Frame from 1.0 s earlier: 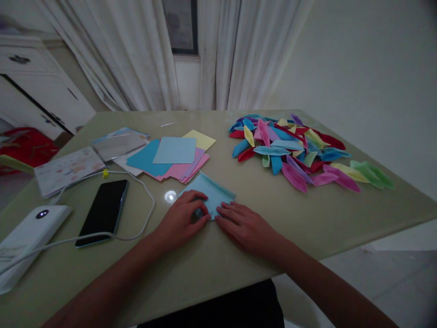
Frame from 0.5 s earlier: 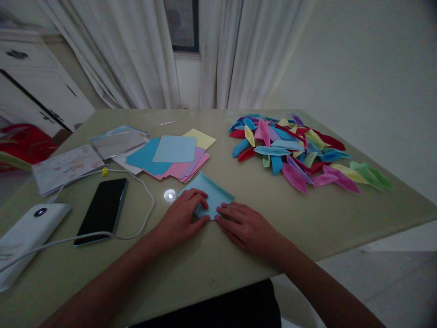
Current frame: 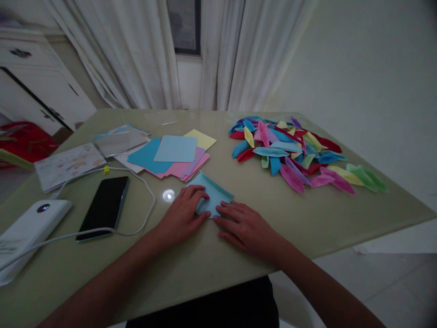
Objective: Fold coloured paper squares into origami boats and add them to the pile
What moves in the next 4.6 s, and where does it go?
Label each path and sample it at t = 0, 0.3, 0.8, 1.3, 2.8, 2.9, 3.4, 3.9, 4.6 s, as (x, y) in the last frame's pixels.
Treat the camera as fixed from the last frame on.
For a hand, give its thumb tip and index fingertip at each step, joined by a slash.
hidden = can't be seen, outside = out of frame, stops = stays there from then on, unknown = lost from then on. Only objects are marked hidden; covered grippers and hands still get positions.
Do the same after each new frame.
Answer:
left hand: (206, 210)/(208, 200) (199, 212)/(204, 198) (204, 216)/(208, 208) (204, 207)/(206, 206) (199, 205)/(203, 197) (196, 206)/(204, 197) (202, 204)/(204, 198) (201, 206)/(204, 200) (199, 208)/(201, 208)
right hand: (220, 235)/(214, 221) (225, 225)/(222, 212) (223, 188)/(221, 182) (210, 211)/(212, 208) (210, 206)/(210, 203) (210, 206)/(209, 204) (211, 209)/(210, 210) (231, 191)/(232, 195) (226, 197)/(227, 197)

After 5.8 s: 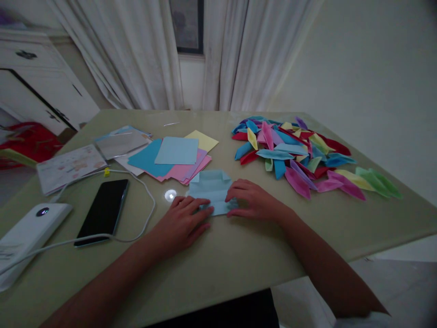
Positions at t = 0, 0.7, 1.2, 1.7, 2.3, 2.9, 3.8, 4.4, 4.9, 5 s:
light blue origami paper: (210, 193) (204, 198) (204, 196) (203, 196) (203, 196) (204, 196) (202, 197) (216, 219) (216, 229) (216, 229)
left hand: (207, 223)/(215, 211) (204, 216)/(214, 215) (203, 221)/(211, 221) (197, 220)/(215, 218) (196, 223)/(214, 220) (196, 224)/(214, 220) (196, 228)/(218, 220) (208, 219)/(214, 202) (208, 233)/(212, 216) (208, 234)/(211, 217)
right hand: (227, 215)/(227, 204) (224, 218)/(220, 217) (216, 216)/(219, 214) (216, 213)/(219, 212) (216, 212)/(218, 211) (218, 207)/(222, 204) (226, 200)/(228, 194) (221, 196)/(221, 193) stops

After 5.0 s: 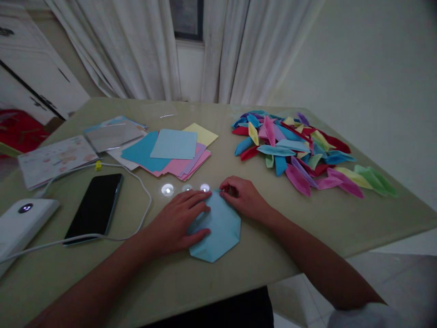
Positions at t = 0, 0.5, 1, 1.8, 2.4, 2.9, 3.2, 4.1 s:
light blue origami paper: (214, 226) (215, 228) (215, 229) (215, 230) (223, 222) (228, 217) (228, 218) (218, 200)
left hand: (207, 231)/(210, 214) (208, 232)/(210, 214) (208, 233)/(217, 201) (209, 233)/(218, 200) (204, 215)/(215, 199) (202, 228)/(207, 223) (208, 235)/(213, 226) (195, 195)/(198, 190)
right hand: (222, 194)/(221, 192) (220, 200)/(217, 199) (220, 201)/(217, 202) (221, 204)/(214, 199) (231, 186)/(230, 187) (230, 186)/(232, 186) (225, 189)/(229, 189) (231, 182)/(230, 180)

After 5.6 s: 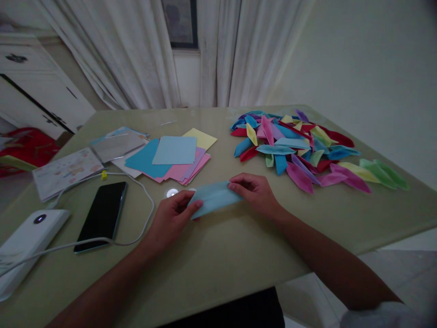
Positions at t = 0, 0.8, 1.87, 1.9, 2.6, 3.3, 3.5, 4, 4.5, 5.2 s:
light blue origami paper: (215, 199) (225, 195) (210, 188) (211, 189) (214, 189) (214, 193) (215, 191) (212, 192) (208, 194) (211, 196)
left hand: (204, 201)/(203, 201) (214, 207)/(211, 211) (199, 192)/(194, 195) (200, 193)/(195, 194) (208, 202)/(201, 195) (208, 206)/(204, 196) (210, 204)/(205, 196) (209, 207)/(207, 196) (211, 207)/(208, 194) (215, 211)/(212, 199)
right hand: (227, 186)/(227, 186) (213, 204)/(200, 205) (220, 212)/(219, 192) (220, 215)/(214, 204) (215, 216)/(213, 214) (217, 212)/(212, 213) (215, 215)/(214, 213) (215, 221)/(215, 218) (216, 220)/(213, 221) (214, 227)/(216, 222)

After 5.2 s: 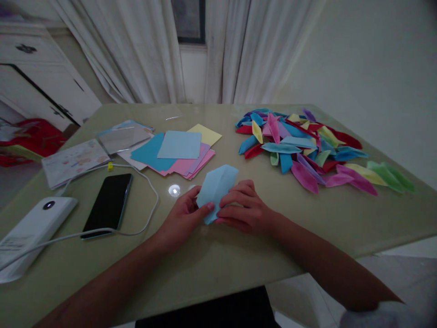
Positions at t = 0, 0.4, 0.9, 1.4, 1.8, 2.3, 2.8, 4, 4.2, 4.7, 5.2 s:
light blue origami paper: (216, 191) (219, 184) (217, 182) (216, 181) (212, 176) (214, 177) (217, 177) (216, 208) (213, 218) (228, 219) (223, 220)
left hand: (219, 205)/(216, 194) (217, 209)/(215, 182) (217, 208)/(218, 186) (220, 206)/(218, 191) (217, 204)/(215, 189) (217, 203)/(215, 189) (213, 199)/(214, 191) (218, 207)/(216, 196) (210, 193)/(210, 196) (216, 200)/(215, 207) (210, 195)/(211, 201)
right hand: (218, 221)/(219, 217) (220, 204)/(224, 201) (222, 200)/(226, 199) (222, 200)/(226, 198) (216, 199)/(225, 198) (217, 198)/(228, 201) (220, 196)/(230, 199) (222, 198)/(232, 206) (217, 206)/(229, 210) (219, 199)/(219, 196) (225, 205)/(215, 202)

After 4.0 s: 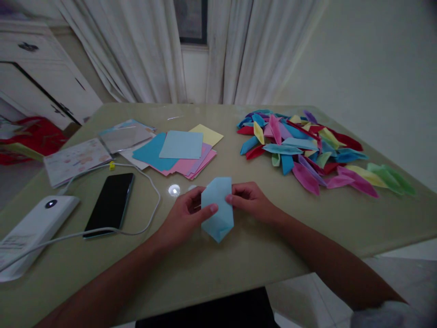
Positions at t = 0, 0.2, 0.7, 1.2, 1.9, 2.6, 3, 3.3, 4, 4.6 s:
light blue origami paper: (218, 209) (215, 219) (230, 219) (225, 221) (225, 226) (225, 230) (227, 239) (218, 226) (215, 226) (213, 200)
left hand: (220, 207)/(218, 196) (212, 194)/(212, 196) (218, 200)/(217, 207) (213, 196)/(213, 202) (215, 202)/(215, 207) (215, 203)/(214, 208) (222, 209)/(218, 213) (211, 196)/(207, 202) (219, 201)/(215, 204) (215, 200)/(215, 188)
right hand: (224, 198)/(234, 207) (219, 206)/(231, 211) (221, 199)/(221, 196) (227, 206)/(217, 202) (221, 212)/(227, 212) (225, 207)/(231, 217) (218, 216)/(224, 221) (221, 206)/(228, 217) (221, 202)/(224, 206) (222, 194)/(224, 186)

